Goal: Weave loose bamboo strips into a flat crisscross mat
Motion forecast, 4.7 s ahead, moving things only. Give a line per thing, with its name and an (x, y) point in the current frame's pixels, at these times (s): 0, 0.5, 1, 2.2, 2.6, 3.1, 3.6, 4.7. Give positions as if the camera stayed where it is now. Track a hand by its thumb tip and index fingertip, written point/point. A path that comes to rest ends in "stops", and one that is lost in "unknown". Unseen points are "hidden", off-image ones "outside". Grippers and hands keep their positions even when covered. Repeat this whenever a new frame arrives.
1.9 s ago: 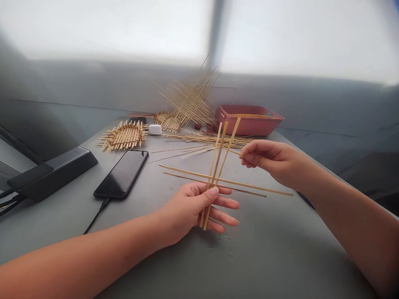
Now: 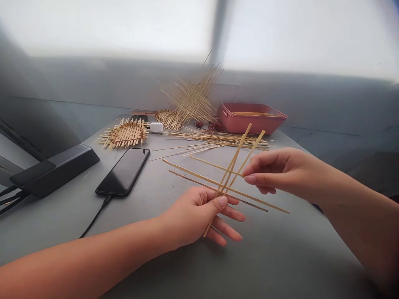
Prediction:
crisscross bamboo strip lattice: (223, 188) (224, 189) (223, 191) (200, 168) stops
thin bamboo strip: (240, 175) (235, 183) (233, 186) (205, 162) (203, 159) stops
left hand: (233, 197)/(238, 206) (229, 199)/(239, 208) (227, 200)/(238, 210) (207, 176)/(214, 178) (204, 173)/(210, 176) (204, 173)/(210, 176) (204, 173)/(211, 177) (207, 175)/(213, 177)
right hand: (243, 181)/(245, 182) (239, 188)/(240, 192) (236, 189)/(238, 194) (248, 129)/(240, 129) (227, 137)/(223, 139) (219, 136)/(216, 139) (222, 138)/(219, 139) (258, 116)/(245, 126)

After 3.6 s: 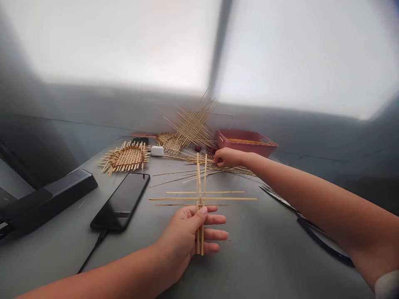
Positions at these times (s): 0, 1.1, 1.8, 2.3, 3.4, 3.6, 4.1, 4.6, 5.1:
crisscross bamboo strip lattice: (201, 199) (203, 200) (224, 219) (233, 230) (219, 216) (221, 216) (226, 222) (236, 237) (237, 236)
thin bamboo strip: (204, 193) (203, 192) (224, 210) (244, 224) (224, 208) (227, 208) (234, 214) (254, 233) (248, 229)
thin bamboo strip: hidden (258, 163) (256, 185) (263, 182) (260, 192) (262, 191) (263, 191) (264, 184) (267, 190)
left hand: (207, 206)/(214, 210) (210, 209)/(216, 210) (234, 231)/(237, 234) (243, 245)/(261, 262) (236, 229)/(238, 235) (234, 228)/(241, 236) (238, 237)/(252, 249) (247, 258)/(270, 281) (246, 251)/(261, 266)
right hand: (221, 165)/(218, 166) (255, 158)/(244, 163) (248, 184)/(245, 184) (258, 181)/(253, 178) (253, 193)/(247, 182) (254, 190)/(250, 186) (256, 190)/(252, 188) (259, 184)/(255, 184) (262, 189)/(259, 189)

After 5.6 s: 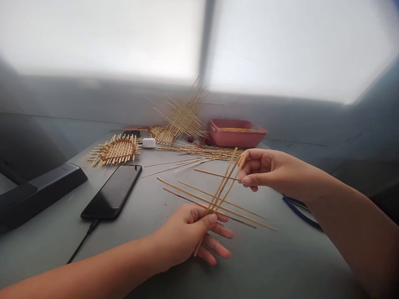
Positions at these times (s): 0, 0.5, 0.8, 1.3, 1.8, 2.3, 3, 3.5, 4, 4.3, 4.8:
crisscross bamboo strip lattice: (214, 206) (211, 201) (211, 201) (211, 202) (211, 203) (211, 202) (208, 198) stops
thin bamboo strip: (220, 199) (218, 195) (218, 195) (216, 194) (216, 195) (215, 195) (213, 189) stops
thin bamboo strip: (239, 179) (237, 180) (231, 181) (222, 186) (220, 189) (219, 191) (221, 187) stops
left hand: (221, 215)/(226, 223) (216, 210)/(227, 218) (217, 211)/(227, 218) (216, 211)/(227, 219) (220, 213)/(228, 220) (218, 212)/(227, 218) (214, 205)/(222, 212) (223, 202)/(222, 212) stops
right hand: (239, 182)/(238, 173) (240, 175)/(238, 180) (232, 181)/(234, 184) (223, 187)/(228, 192) (225, 190)/(230, 195) (225, 191)/(228, 193) (236, 153)/(234, 154) (233, 155)/(233, 155) (230, 157)/(231, 156) (229, 159)/(226, 159) (229, 159)/(226, 158)

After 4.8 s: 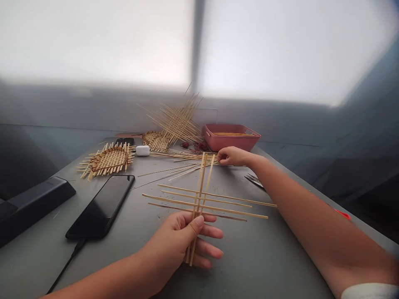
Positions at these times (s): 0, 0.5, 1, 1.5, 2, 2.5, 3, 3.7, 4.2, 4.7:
crisscross bamboo strip lattice: (198, 206) (199, 205) (198, 205) (197, 206) (198, 206) (198, 207) (199, 208) (203, 209) (195, 188) (203, 204)
thin bamboo strip: hidden (217, 160) (218, 149) (217, 145) (246, 141) (241, 159) (235, 175) (240, 182) (246, 172) (240, 181)
left hand: (212, 212)/(214, 220) (211, 213)/(214, 221) (210, 214)/(214, 222) (206, 214)/(213, 221) (208, 216)/(214, 223) (205, 215)/(214, 222) (204, 216)/(214, 223) (200, 221)/(208, 223) (172, 213)/(184, 212) (192, 220)/(204, 226)
right hand: (222, 164)/(219, 164) (219, 165)/(217, 166) (218, 151)/(220, 152) (215, 155)/(216, 153) (250, 162)/(230, 135) (239, 154)/(235, 153) (228, 173)/(227, 175) (234, 184)/(240, 191) (242, 177)/(250, 188) (238, 179)/(239, 180)

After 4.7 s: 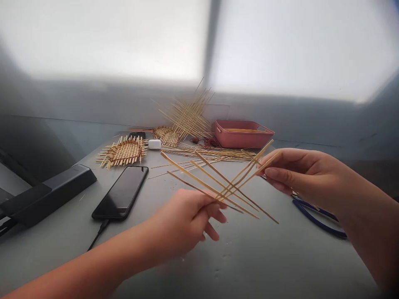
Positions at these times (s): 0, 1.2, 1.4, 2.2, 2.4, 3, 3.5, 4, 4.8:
crisscross bamboo strip lattice: (223, 195) (222, 204) (223, 204) (223, 202) (222, 202) (225, 207) (228, 209) (230, 215) (228, 212)
thin bamboo strip: (224, 186) (229, 198) (229, 198) (230, 197) (230, 197) (232, 201) (232, 202) stops
thin bamboo strip: (232, 185) (239, 197) (239, 197) (243, 197) (243, 197) (247, 203) (247, 206) (251, 212) (250, 209)
thin bamboo strip: (265, 173) (243, 185) (240, 187) (244, 192) (243, 192) (243, 198) stops
left hand: (212, 208)/(224, 215) (229, 217)/(234, 225) (230, 216)/(234, 224) (234, 214)/(236, 224) (231, 214)/(235, 222) (227, 218)/(237, 228) (235, 224)/(244, 235) (236, 229)/(247, 242) (238, 224)/(240, 235)
right hand: (264, 171)/(262, 173) (242, 185)/(244, 191) (239, 188)/(242, 193) (241, 195)/(248, 201) (243, 197)/(249, 201) (238, 197)/(237, 203) (238, 202)/(236, 205) (230, 202)/(239, 206) (232, 205)/(235, 208)

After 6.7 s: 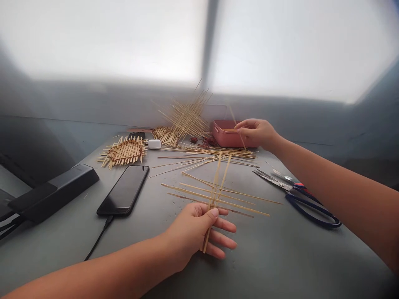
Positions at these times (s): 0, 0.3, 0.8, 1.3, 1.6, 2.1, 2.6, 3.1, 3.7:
crisscross bamboo strip lattice: (214, 199) (214, 200) (214, 199) (209, 188) (207, 185) (219, 190) (225, 204) (219, 198) (210, 190)
thin bamboo strip: (217, 194) (217, 194) (217, 193) (207, 180) (201, 178) (213, 186) (231, 193) (225, 191) (216, 185)
thin bamboo strip: (228, 189) (227, 189) (228, 190) (216, 175) (211, 171) (225, 183) (249, 200) (238, 192) (227, 183)
thin bamboo strip: (214, 185) (214, 185) (215, 186) (214, 174) (216, 176) (219, 179) (238, 189) (232, 185) (217, 176)
thin bamboo strip: hidden (235, 138) (256, 141) (257, 156) (262, 157) (259, 156) (264, 159) (261, 170) (255, 174)
left hand: (218, 208)/(226, 213) (217, 208)/(226, 214) (217, 208)/(225, 214) (210, 197)/(217, 200) (208, 196)/(214, 197) (215, 203)/(222, 203) (235, 215)/(242, 229) (231, 209)/(233, 217) (216, 199)/(225, 206)

